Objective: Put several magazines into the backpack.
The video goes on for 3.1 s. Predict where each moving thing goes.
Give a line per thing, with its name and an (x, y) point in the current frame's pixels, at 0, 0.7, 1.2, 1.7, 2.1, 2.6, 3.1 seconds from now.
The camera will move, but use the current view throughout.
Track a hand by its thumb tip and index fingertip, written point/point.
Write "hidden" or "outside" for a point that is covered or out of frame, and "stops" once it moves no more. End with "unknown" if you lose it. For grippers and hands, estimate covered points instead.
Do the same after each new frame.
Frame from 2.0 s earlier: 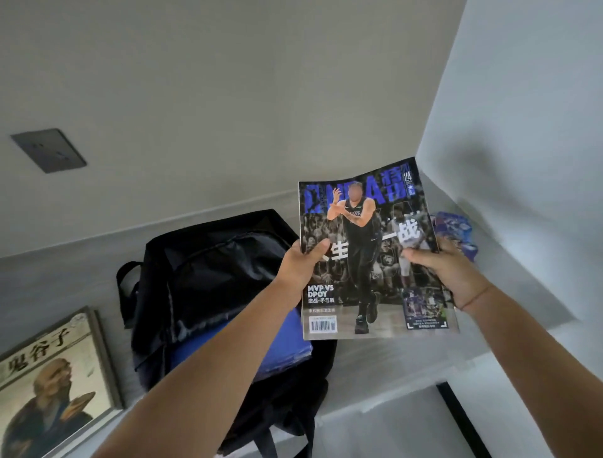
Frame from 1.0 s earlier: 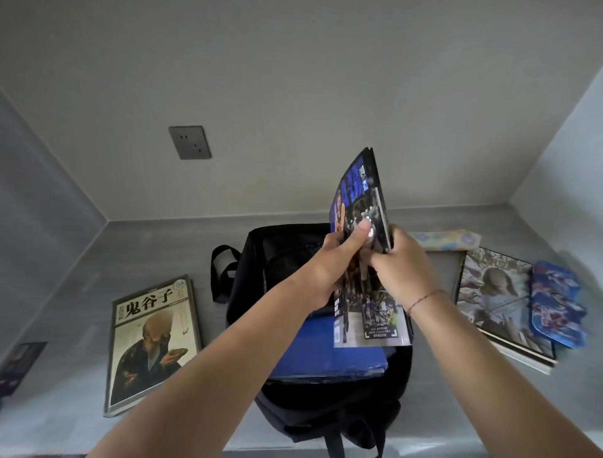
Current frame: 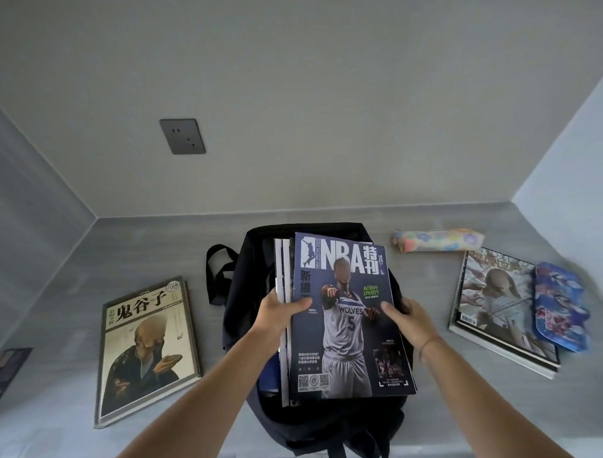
stack of NBA magazines: (343, 316) (346, 281) (347, 297) (414, 328) (385, 417) (371, 383) (318, 328)
black Nike backpack: (316, 330) (316, 330) (316, 330) (316, 330) (321, 315) (326, 326) (329, 335)
left hand: (313, 303)/(306, 291) (318, 284)/(315, 262) (323, 284)/(317, 281) (302, 330)/(304, 290) (293, 242)/(287, 253) (302, 264)/(293, 272) (303, 271)/(301, 272)
right hand: (380, 304)/(383, 304) (382, 278)/(379, 255) (383, 323)/(379, 313) (462, 354)/(448, 343) (449, 437)/(424, 410) (428, 402)/(408, 391) (348, 317)/(346, 309)

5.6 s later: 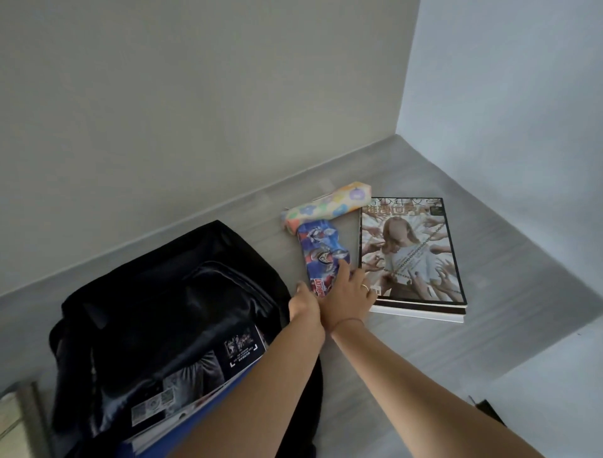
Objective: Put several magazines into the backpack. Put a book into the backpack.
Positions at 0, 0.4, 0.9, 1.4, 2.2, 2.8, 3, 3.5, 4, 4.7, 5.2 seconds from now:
stack of literary magazines with girl on cover: (410, 253) (410, 253) (406, 251) (429, 269) (428, 239) (287, 453) outside (197, 352) (145, 399) stops
Guiguzi hardcover book: (19, 430) (19, 430) (19, 430) (19, 430) (19, 430) (19, 430) (19, 430) (19, 430) (19, 430) outside outside
black Nike backpack: (184, 364) (184, 364) (184, 364) (184, 364) (184, 364) (194, 377) (183, 386) (188, 395) (190, 393) (184, 359) (184, 359)
left hand: (305, 283)/(319, 291) (350, 263)/(321, 253) (384, 250)/(357, 250) (405, 276)/(389, 268) (389, 260)/(377, 249) (152, 354)/(149, 333) (111, 305)/(106, 310) (113, 328)/(106, 330) (122, 373)/(123, 348) outside outside
right hand: (305, 285)/(339, 260) (337, 278)/(347, 257) (448, 260)/(455, 259) (472, 279)/(453, 268) (448, 270)/(445, 255) (326, 446)/(317, 426) outside/(270, 451) (226, 339)/(243, 314) (221, 345)/(219, 338) outside/(43, 456) outside/(36, 445)

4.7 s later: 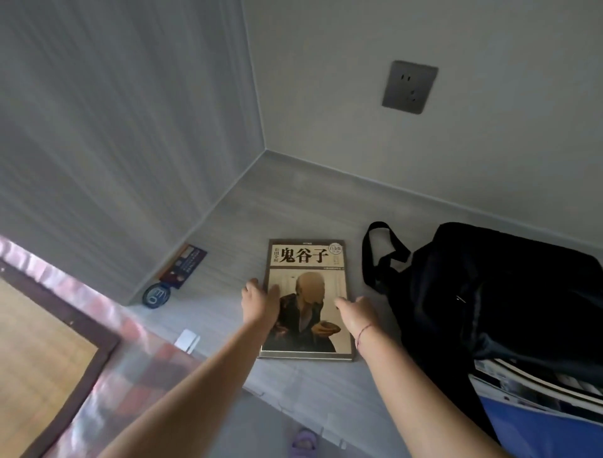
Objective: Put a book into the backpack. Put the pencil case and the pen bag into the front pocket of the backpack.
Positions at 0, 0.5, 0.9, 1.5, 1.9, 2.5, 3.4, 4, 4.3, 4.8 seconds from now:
Guiguzi hardcover book: (306, 298) (311, 300) (454, 305) outside outside (572, 390) (584, 385) (584, 385) (584, 385) hidden
black Nike backpack: (509, 340) (509, 340) (509, 340) (508, 369) (564, 404) (563, 404) (572, 397) (577, 399) outside (598, 411)
left hand: (275, 285)/(258, 282) (299, 275)/(282, 287) (383, 242)/(386, 262) (515, 336)/(523, 319) outside/(548, 301) (569, 337)/(534, 332) outside (529, 261)/(479, 245) (563, 266)/(540, 282) (548, 375)/(542, 305)
right hand: (335, 297)/(344, 304) (335, 290)/(346, 294) (499, 322)/(488, 295) outside outside outside/(582, 425) outside outside outside outside

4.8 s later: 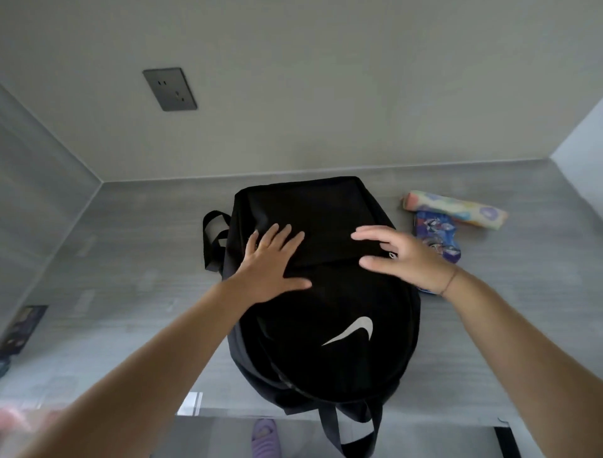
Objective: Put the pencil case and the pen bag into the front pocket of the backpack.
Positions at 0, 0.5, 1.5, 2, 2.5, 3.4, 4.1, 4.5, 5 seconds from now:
blue cartoon pencil case: (437, 244) (434, 252) (390, 256) (331, 243) (302, 234) hidden hidden hidden hidden
pastel floral pen bag: (455, 210) (455, 210) (455, 210) (455, 210) (455, 210) (451, 212) (440, 232) (434, 222) (331, 260)
left hand: (310, 280)/(301, 230) (323, 224)/(325, 234) (310, 192)/(306, 195) (308, 212)/(307, 210) (260, 229)/(260, 226) (372, 230)/(362, 203) (362, 235)/(352, 210) (301, 228)/(306, 222) (307, 200)/(304, 201)
right hand: (360, 259)/(348, 239) (421, 254)/(458, 255) (393, 252)/(378, 255) (335, 229)/(336, 238) (308, 229)/(309, 236) (453, 210)/(462, 197) (432, 229)/(452, 224) (423, 212)/(425, 215) (337, 247)/(327, 255)

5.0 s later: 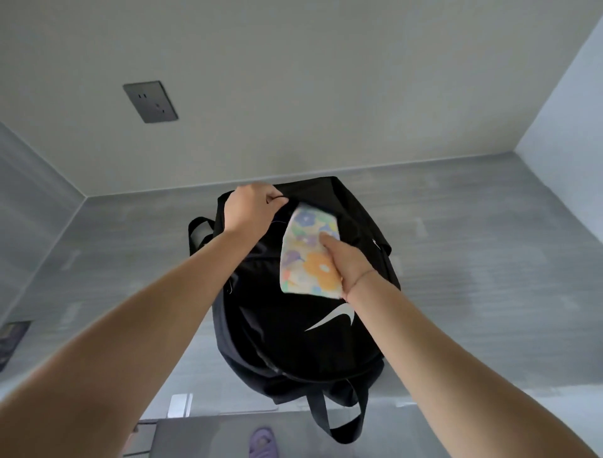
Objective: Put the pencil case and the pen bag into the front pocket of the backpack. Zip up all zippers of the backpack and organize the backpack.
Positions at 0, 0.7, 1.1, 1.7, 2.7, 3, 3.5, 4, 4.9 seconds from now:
pastel floral pen bag: (311, 252) (281, 234) (282, 231) (268, 224) (284, 209) (284, 209) (284, 209) hidden hidden
left hand: (284, 196)/(283, 198) (250, 219)/(249, 221) (236, 229)/(244, 226) (242, 221)/(236, 219) (237, 224)/(235, 225) (245, 249)/(246, 231) (255, 247)/(247, 240) (239, 252)/(229, 248) (307, 221)/(300, 220)
right hand: (315, 238)/(307, 248) (298, 223)/(299, 220) (275, 224)/(280, 230) (270, 217)/(269, 220) (224, 240)/(235, 230) (252, 231)/(247, 226) (270, 232)/(264, 226) (319, 210)/(311, 208) (356, 204)/(357, 204)

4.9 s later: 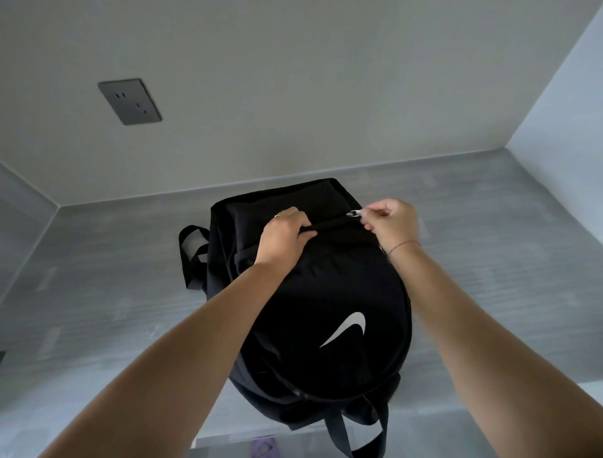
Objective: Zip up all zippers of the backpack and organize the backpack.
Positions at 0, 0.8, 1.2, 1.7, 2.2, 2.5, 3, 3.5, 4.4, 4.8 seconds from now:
black Nike backpack: (311, 300) (308, 302) (310, 301) (310, 298) (308, 301) (308, 305) (312, 320) (316, 323) (316, 307) (323, 307)
left hand: (312, 230)/(305, 229) (220, 275)/(224, 267) (226, 320)/(219, 311) (223, 324)/(232, 314) (240, 297)/(233, 313) (231, 302)/(224, 314) (302, 375)/(306, 371) (279, 387)/(282, 392) (342, 415)/(333, 410) (404, 415)/(373, 383)
right hand: (364, 211)/(364, 210) (358, 226)/(344, 223) (229, 317)/(226, 302) (225, 303)/(234, 321) (230, 317)/(225, 335) (260, 369)/(274, 395) (305, 406)/(319, 428) (329, 415)/(348, 433) (410, 384)/(432, 406) (417, 417)/(433, 443)

